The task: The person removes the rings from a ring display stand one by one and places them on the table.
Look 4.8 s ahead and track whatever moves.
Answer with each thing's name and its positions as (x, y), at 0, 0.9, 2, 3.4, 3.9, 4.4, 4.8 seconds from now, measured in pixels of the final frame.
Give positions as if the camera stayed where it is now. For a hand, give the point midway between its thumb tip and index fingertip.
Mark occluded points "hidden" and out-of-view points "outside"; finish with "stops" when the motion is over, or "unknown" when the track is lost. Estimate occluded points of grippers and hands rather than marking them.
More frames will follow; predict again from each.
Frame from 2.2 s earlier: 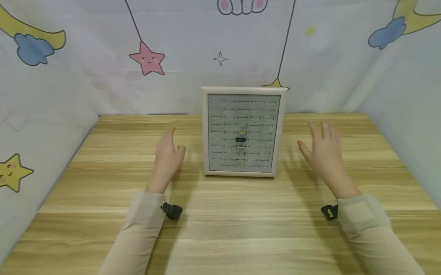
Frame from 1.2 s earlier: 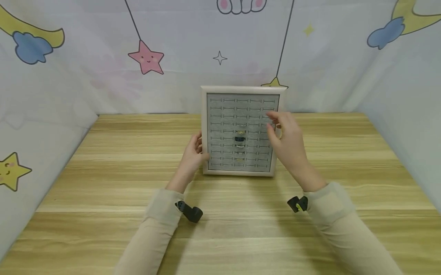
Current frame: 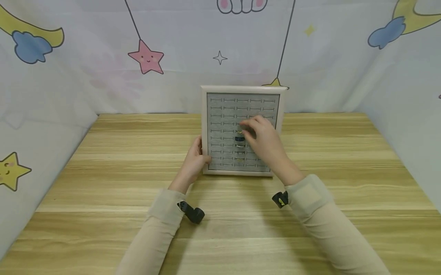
thin silver ring: (240, 125) (243, 127) (302, 122) (299, 152) stops
right hand: (238, 129) (241, 127) (296, 121) (298, 132) (291, 109) (253, 126) (244, 135)

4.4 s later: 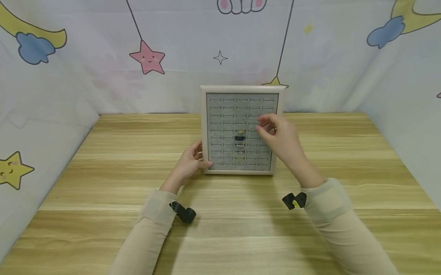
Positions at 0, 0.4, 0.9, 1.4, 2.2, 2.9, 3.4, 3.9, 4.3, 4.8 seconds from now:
gold ring: (240, 131) (240, 131) (240, 131) (239, 132) (241, 132) (297, 108) (305, 128) (306, 148) (306, 151) (307, 152)
right hand: (253, 125) (244, 134) (239, 135) (237, 134) (241, 131) (294, 106) (302, 128) (303, 146) (302, 149) (307, 138)

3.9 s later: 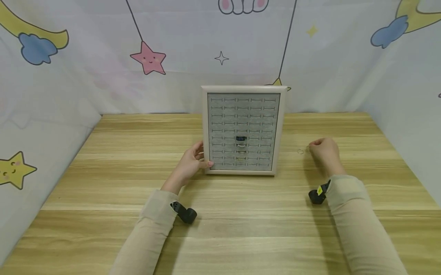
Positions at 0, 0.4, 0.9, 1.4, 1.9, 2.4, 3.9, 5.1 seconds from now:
wide black ring: (241, 138) (241, 138) (241, 138) (241, 138) (241, 138) (241, 138) (241, 139) (280, 109)
right hand: (305, 147) (304, 150) (309, 138) (308, 112) (268, 115) (244, 138) (239, 142) (277, 111)

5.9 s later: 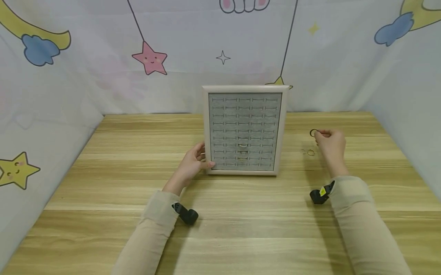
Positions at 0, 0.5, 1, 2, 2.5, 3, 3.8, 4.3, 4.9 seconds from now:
wide black ring: (314, 133) (312, 147) stops
right hand: (311, 132) (310, 147) (312, 147) (307, 131) (285, 116) (259, 123) (239, 140) (239, 141) (237, 146)

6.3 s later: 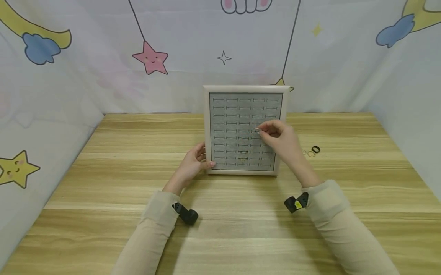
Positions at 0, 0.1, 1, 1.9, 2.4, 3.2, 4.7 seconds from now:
bright silver band ring: (258, 131) (265, 125) (315, 138) (314, 150) (320, 153) hidden (321, 156)
right hand: (255, 131) (263, 125) (309, 136) (310, 149) (315, 153) (311, 140) (246, 141)

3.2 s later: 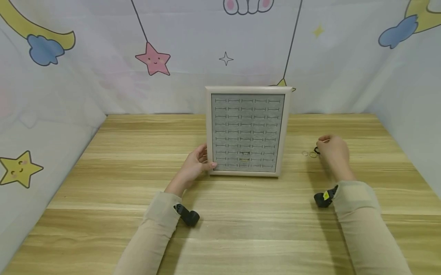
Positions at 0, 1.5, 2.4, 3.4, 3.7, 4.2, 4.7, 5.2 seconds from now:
thin dark metal ring: (245, 154) (245, 154) (245, 154) (244, 153) (245, 154) (253, 142) (290, 124) (315, 140)
right hand: (313, 141) (248, 142) (239, 149) (240, 154) (242, 154) (251, 141) (285, 123) (310, 137)

